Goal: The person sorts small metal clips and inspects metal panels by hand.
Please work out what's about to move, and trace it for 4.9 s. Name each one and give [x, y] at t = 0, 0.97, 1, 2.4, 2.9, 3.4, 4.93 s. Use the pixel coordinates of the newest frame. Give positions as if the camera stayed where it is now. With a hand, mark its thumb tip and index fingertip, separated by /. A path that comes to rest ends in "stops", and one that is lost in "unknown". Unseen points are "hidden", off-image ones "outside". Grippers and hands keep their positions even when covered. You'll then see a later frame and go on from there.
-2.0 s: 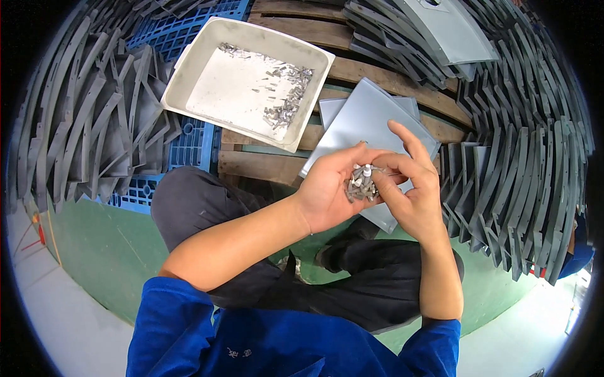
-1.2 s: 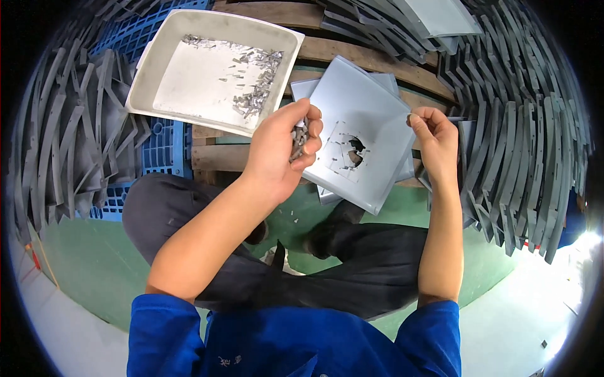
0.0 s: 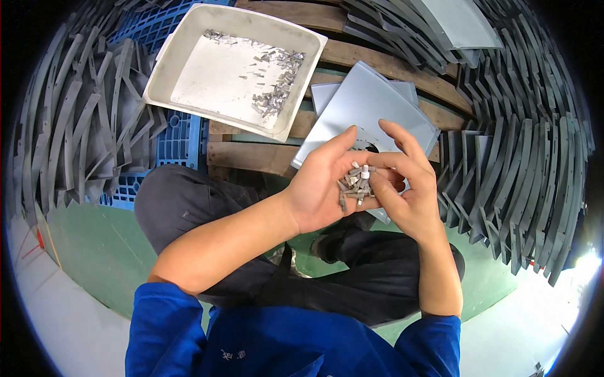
handful of small metal clips: [355, 185] [339, 157] [330, 145] [303, 115] [280, 76] [214, 61] [347, 122]
left hand: [350, 126]/[398, 164] [358, 133]/[356, 148] [345, 117]/[345, 132] [308, 88]/[312, 102] [269, 50]/[277, 67] [200, 40]/[206, 46] [366, 106]/[366, 116]
right hand: [381, 175]/[376, 161] [390, 152]/[390, 147] [397, 142]/[395, 139] [365, 138]/[368, 137] [379, 103]/[380, 108] [411, 122]/[408, 119] [379, 116]/[380, 120]

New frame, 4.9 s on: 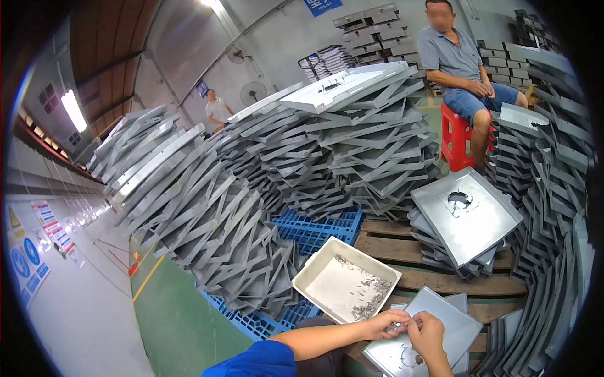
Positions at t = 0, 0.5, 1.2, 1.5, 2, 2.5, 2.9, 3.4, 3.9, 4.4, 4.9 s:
handful of small metal clips: [394, 326] [397, 324] [394, 325] [393, 326] [395, 327] [395, 327] [393, 326] [394, 326] [388, 320] [372, 305] [367, 307]
left hand: [408, 317]/[407, 323] [410, 314]/[408, 321] [406, 317]/[405, 323] [405, 318]/[406, 323] [406, 318]/[406, 325] [408, 316]/[407, 324] [408, 316]/[407, 324] [408, 316]/[405, 325] [398, 307]/[398, 317] [378, 292]/[383, 294] [372, 288]/[374, 297]
right hand: [412, 322]/[415, 324] [416, 318]/[417, 320] [413, 320]/[413, 322] [413, 321]/[412, 321] [413, 320]/[412, 322] [413, 320]/[411, 322] [413, 320]/[412, 322] [415, 318]/[413, 320] [436, 314]/[433, 320] [451, 307]/[448, 308] [438, 325]/[439, 327]

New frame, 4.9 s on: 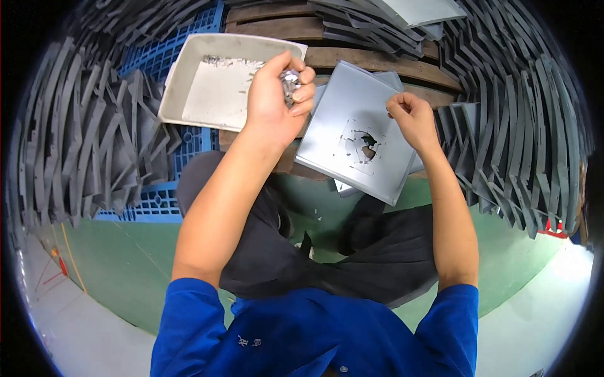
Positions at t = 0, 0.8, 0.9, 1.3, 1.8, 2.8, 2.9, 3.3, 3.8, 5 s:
handful of small metal clips: [290, 86] [304, 71] [304, 69] hidden hidden hidden hidden hidden [318, 66] [274, 101]
left hand: [286, 54]/[297, 66] [297, 52]/[308, 60] [299, 52]/[309, 60] [311, 52]/[319, 60] [314, 54]/[321, 63] [311, 51]/[318, 60] [310, 52]/[318, 62] [311, 50]/[319, 61] [315, 53]/[322, 61] [281, 69]/[292, 81]
right hand: [391, 104]/[391, 108] [366, 131]/[368, 131] [365, 131]/[367, 131] [365, 134]/[366, 132] [366, 133]/[367, 134] [368, 125]/[369, 125] [364, 130]/[367, 128] [360, 132]/[364, 131] [386, 92]/[385, 91] [390, 177]/[392, 177]

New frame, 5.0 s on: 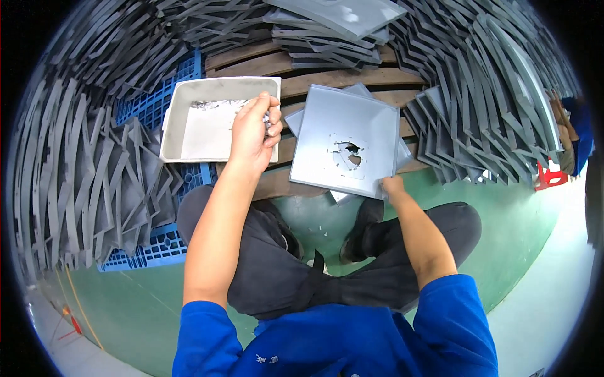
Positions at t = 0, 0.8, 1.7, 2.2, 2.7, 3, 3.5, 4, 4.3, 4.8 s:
handful of small metal clips: [267, 122] [273, 110] [213, 114] [240, 100] hidden hidden hidden hidden [278, 119] [320, 155]
square metal panel with center cutout: [346, 142] [351, 130] [387, 113] outside outside outside outside outside outside outside
left hand: [268, 93]/[278, 102] [267, 87]/[278, 95] [198, 94]/[211, 95] [223, 81]/[237, 87] [234, 75]/[247, 80] [244, 74]/[257, 81] [268, 77]/[281, 86] [262, 79]/[276, 87] [266, 94]/[284, 99] [300, 131]/[329, 126]
right hand: [385, 180]/[387, 180] [406, 162]/[399, 153] [479, 197]/[471, 168] [420, 34]/[416, 26] [380, 15]/[382, 15] [381, 17]/[386, 25] [376, 20]/[378, 24] [391, 29]/[397, 34] [376, 87]/[371, 79] [350, 144]/[346, 135]

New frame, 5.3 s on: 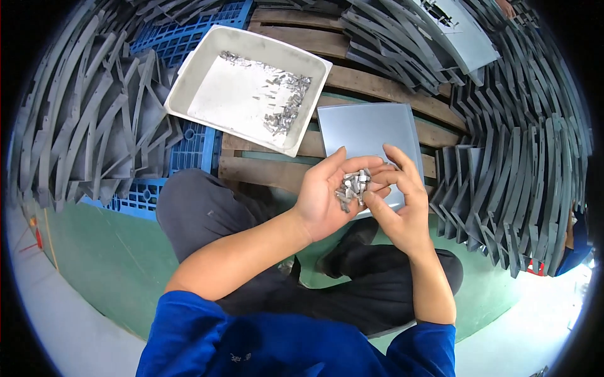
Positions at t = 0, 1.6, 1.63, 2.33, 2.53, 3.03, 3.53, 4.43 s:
handful of small metal clips: [353, 188] [352, 206] [352, 207] [352, 198] [351, 202] [353, 204] [355, 206] [350, 205]
left hand: [342, 148]/[382, 160] [353, 163]/[389, 181] [354, 164]/[390, 182] [342, 160]/[379, 179] [345, 164]/[378, 184] [353, 174]/[381, 198] [356, 170]/[375, 195] [362, 181]/[365, 195]
right hand: [372, 197]/[375, 182] [371, 203]/[370, 194] [371, 203]/[370, 194] [358, 208]/[356, 203] [354, 212]/[353, 205] [354, 215]/[353, 211] [383, 186]/[382, 192] [371, 197]/[370, 190]

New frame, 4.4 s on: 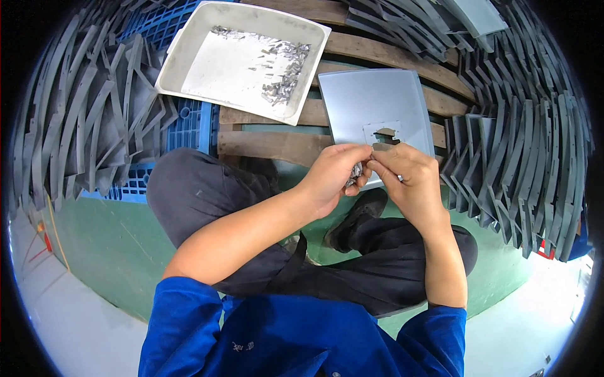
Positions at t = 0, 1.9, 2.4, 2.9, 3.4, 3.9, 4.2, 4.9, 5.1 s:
handful of small metal clips: [355, 173] [357, 171] [354, 168] [351, 164] [362, 176] [341, 146] [337, 132] [346, 137] [347, 138]
single small metal clip: hidden hidden [356, 201] [344, 191] [386, 159] [386, 141] [401, 165] [387, 158] [387, 157]
left hand: [368, 147]/[371, 162] [350, 126]/[383, 158] [342, 122]/[376, 152] [337, 120]/[370, 149] [377, 150]/[374, 170] [355, 128]/[355, 140] [342, 111]/[346, 123] [352, 117]/[355, 131] [353, 118]/[356, 132]
right hand: [378, 164]/[376, 157] [370, 177]/[366, 172] [368, 204]/[365, 197] [360, 195]/[356, 187] [393, 165]/[394, 161] [391, 145]/[393, 150] [398, 163]/[401, 166] [387, 159]/[389, 160] [387, 159]/[389, 160]

